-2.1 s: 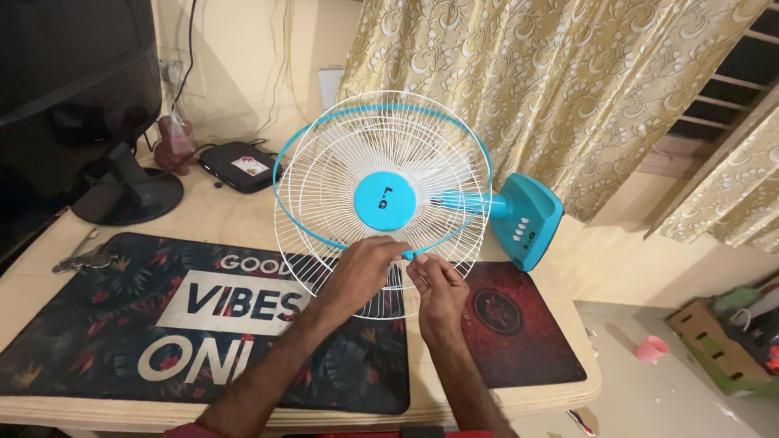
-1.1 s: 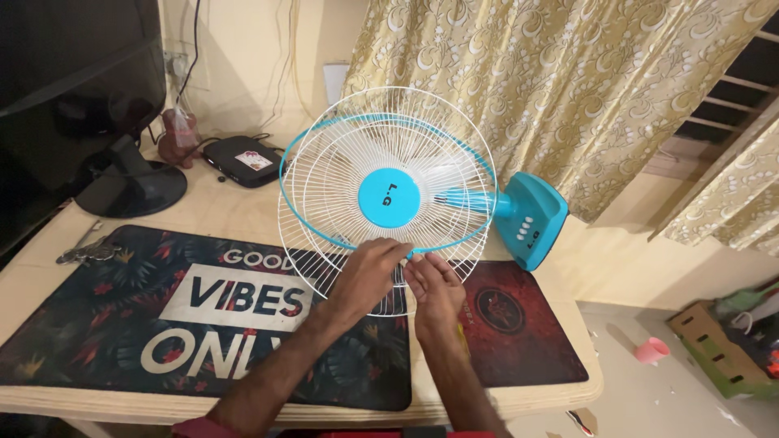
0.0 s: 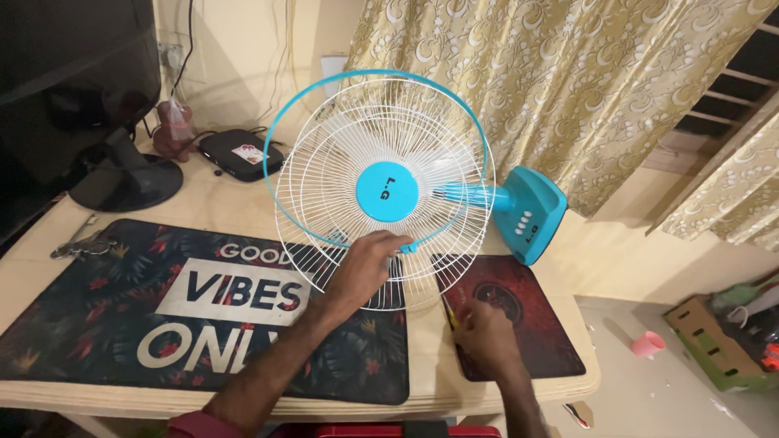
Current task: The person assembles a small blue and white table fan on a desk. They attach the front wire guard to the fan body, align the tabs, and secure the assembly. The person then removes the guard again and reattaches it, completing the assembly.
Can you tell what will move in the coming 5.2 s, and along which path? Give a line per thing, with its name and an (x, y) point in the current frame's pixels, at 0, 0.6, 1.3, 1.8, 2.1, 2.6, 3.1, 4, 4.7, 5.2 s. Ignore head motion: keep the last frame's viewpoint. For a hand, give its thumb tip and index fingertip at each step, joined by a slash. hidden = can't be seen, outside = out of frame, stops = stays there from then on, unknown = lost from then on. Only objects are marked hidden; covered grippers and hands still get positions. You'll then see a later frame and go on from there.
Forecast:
yellow-handled screwdriver: (453, 319) (460, 256) (450, 256) (450, 252) (450, 252) (451, 253) (453, 253) (474, 299) (482, 326) (482, 326)
right hand: (457, 325)/(459, 314) (470, 253)/(463, 255) (461, 249)/(453, 257) (459, 244)/(453, 256) (461, 248)/(454, 251) (465, 249)/(454, 256) (475, 237)/(464, 241) (477, 291)/(476, 294) (497, 298)/(498, 292) (486, 273)/(490, 272)

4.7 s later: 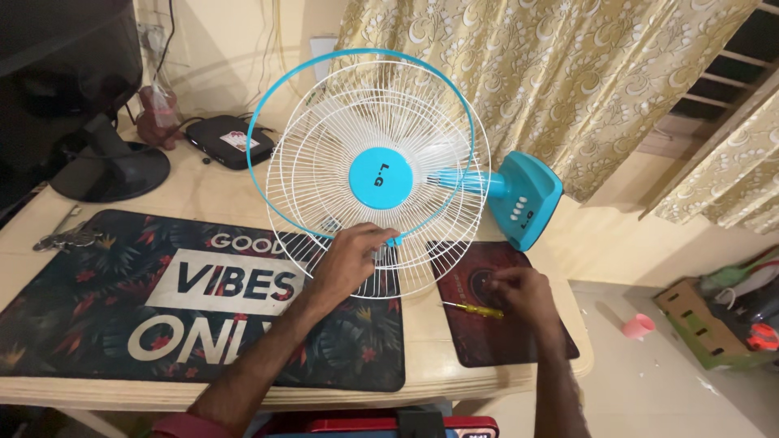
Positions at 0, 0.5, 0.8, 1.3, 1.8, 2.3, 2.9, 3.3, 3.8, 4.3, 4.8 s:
blue plastic guard ring: (360, 147) (361, 147) (359, 150) (361, 147) (361, 146) (361, 147) (361, 148) (345, 155) (328, 71) (380, 49) (387, 170)
left hand: (367, 252)/(399, 229) (377, 247)/(400, 233) (376, 250)/(399, 233) (381, 266)/(399, 234) (380, 256)/(399, 233) (376, 252)/(399, 234) (377, 252)/(398, 235) (393, 243)/(388, 238) (390, 223)/(387, 210) (404, 219)/(411, 206) (385, 235)/(392, 231)
right hand: (493, 285)/(494, 278) (482, 260)/(486, 259) (404, 262)/(405, 261) (387, 253)/(404, 244) (385, 254)/(407, 240) (389, 254)/(403, 244) (393, 252)/(405, 242) (391, 254)/(398, 237) (383, 231)/(388, 206) (420, 220)/(421, 201) (407, 248)/(414, 228)

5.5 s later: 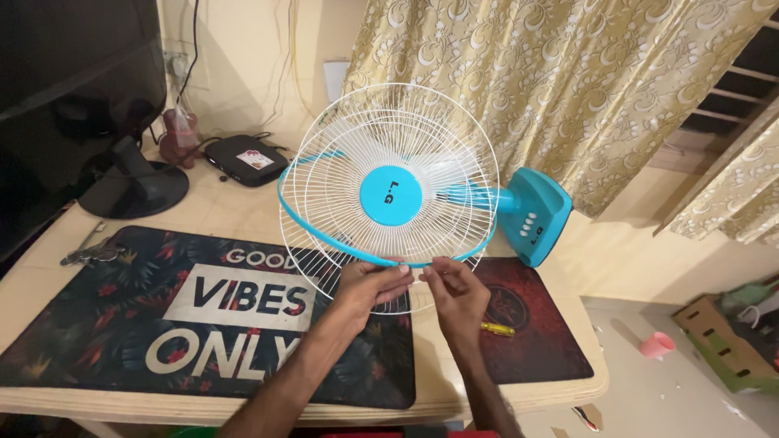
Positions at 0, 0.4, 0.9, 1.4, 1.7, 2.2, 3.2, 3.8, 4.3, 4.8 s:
blue plastic guard ring: (388, 207) (390, 207) (389, 210) (390, 198) (391, 198) (392, 186) stops
right hand: (427, 272)/(432, 261) (420, 280)/(420, 271) (427, 284)/(428, 278) (427, 284)/(427, 279) (426, 287)/(422, 279) (429, 285)/(433, 283) (426, 288)/(419, 285) (438, 276)/(418, 293) stops

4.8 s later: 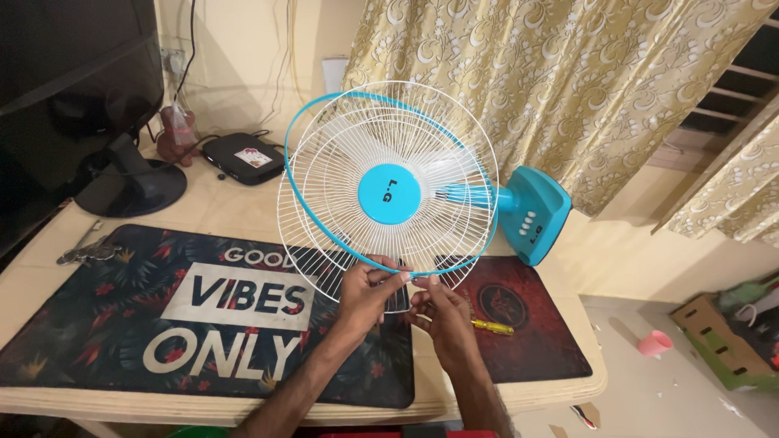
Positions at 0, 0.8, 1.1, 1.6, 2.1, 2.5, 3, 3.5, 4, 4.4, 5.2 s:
blue plastic guard ring: (391, 185) (392, 185) (392, 183) (393, 183) (394, 186) (394, 187) (397, 186) (394, 160) (390, 192) (391, 197) (391, 187)
left hand: (403, 275)/(395, 268) (403, 274)/(394, 266) (403, 273)/(393, 265) (403, 272)/(393, 264) (403, 273)/(394, 265) (403, 273)/(395, 265) (406, 277)/(398, 268) (401, 285)/(393, 278) (401, 295)/(397, 290) (392, 284)/(395, 289) (393, 283)/(395, 286)
right hand: (437, 280)/(416, 288) (431, 289)/(416, 286) (426, 291)/(415, 284) (420, 292)/(413, 284) (420, 294)/(414, 285) (417, 294)/(412, 287) (449, 265)/(440, 276) (446, 271)/(437, 278) (445, 276)/(435, 285) stops

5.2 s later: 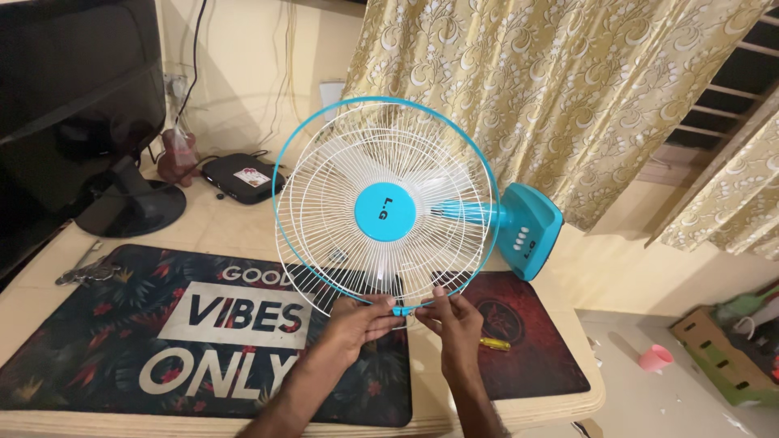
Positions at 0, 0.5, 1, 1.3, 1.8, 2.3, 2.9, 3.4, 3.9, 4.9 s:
blue plastic guard ring: (386, 204) (379, 211) (381, 210) (381, 208) (378, 196) (370, 193) (378, 194) (381, 207) stops
right hand: (441, 291)/(432, 301) (441, 289)/(433, 301) (422, 311)/(415, 311) (417, 313)/(412, 315) (421, 318)/(414, 313) (421, 316)/(415, 313) (428, 300)/(425, 304) (427, 301)/(424, 307) (420, 308)/(421, 302) (418, 311)/(411, 317)

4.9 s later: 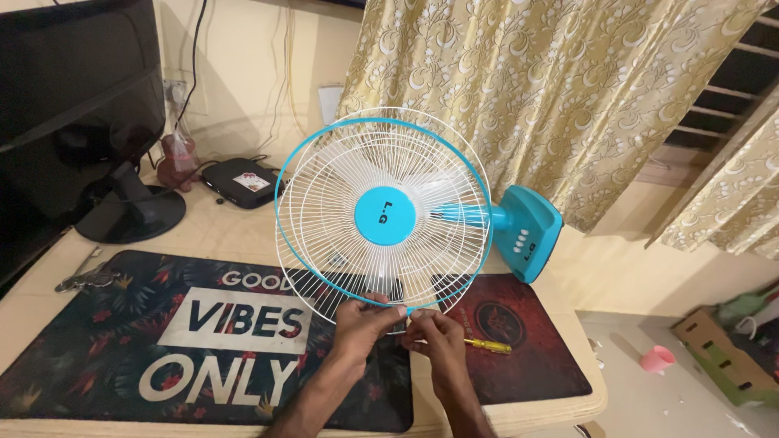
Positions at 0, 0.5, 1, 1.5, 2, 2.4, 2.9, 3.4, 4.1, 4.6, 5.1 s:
blue plastic guard ring: (383, 214) (384, 210) (385, 212) (384, 210) (407, 185) (393, 192) (384, 210) stops
right hand: (418, 315)/(412, 321) (422, 322)/(415, 317) (416, 324)/(412, 319) (426, 316)/(421, 310) (447, 299)/(439, 308) (446, 298)/(439, 304) (438, 296)/(431, 303) (429, 303)/(428, 295) (425, 323)/(426, 306) stops

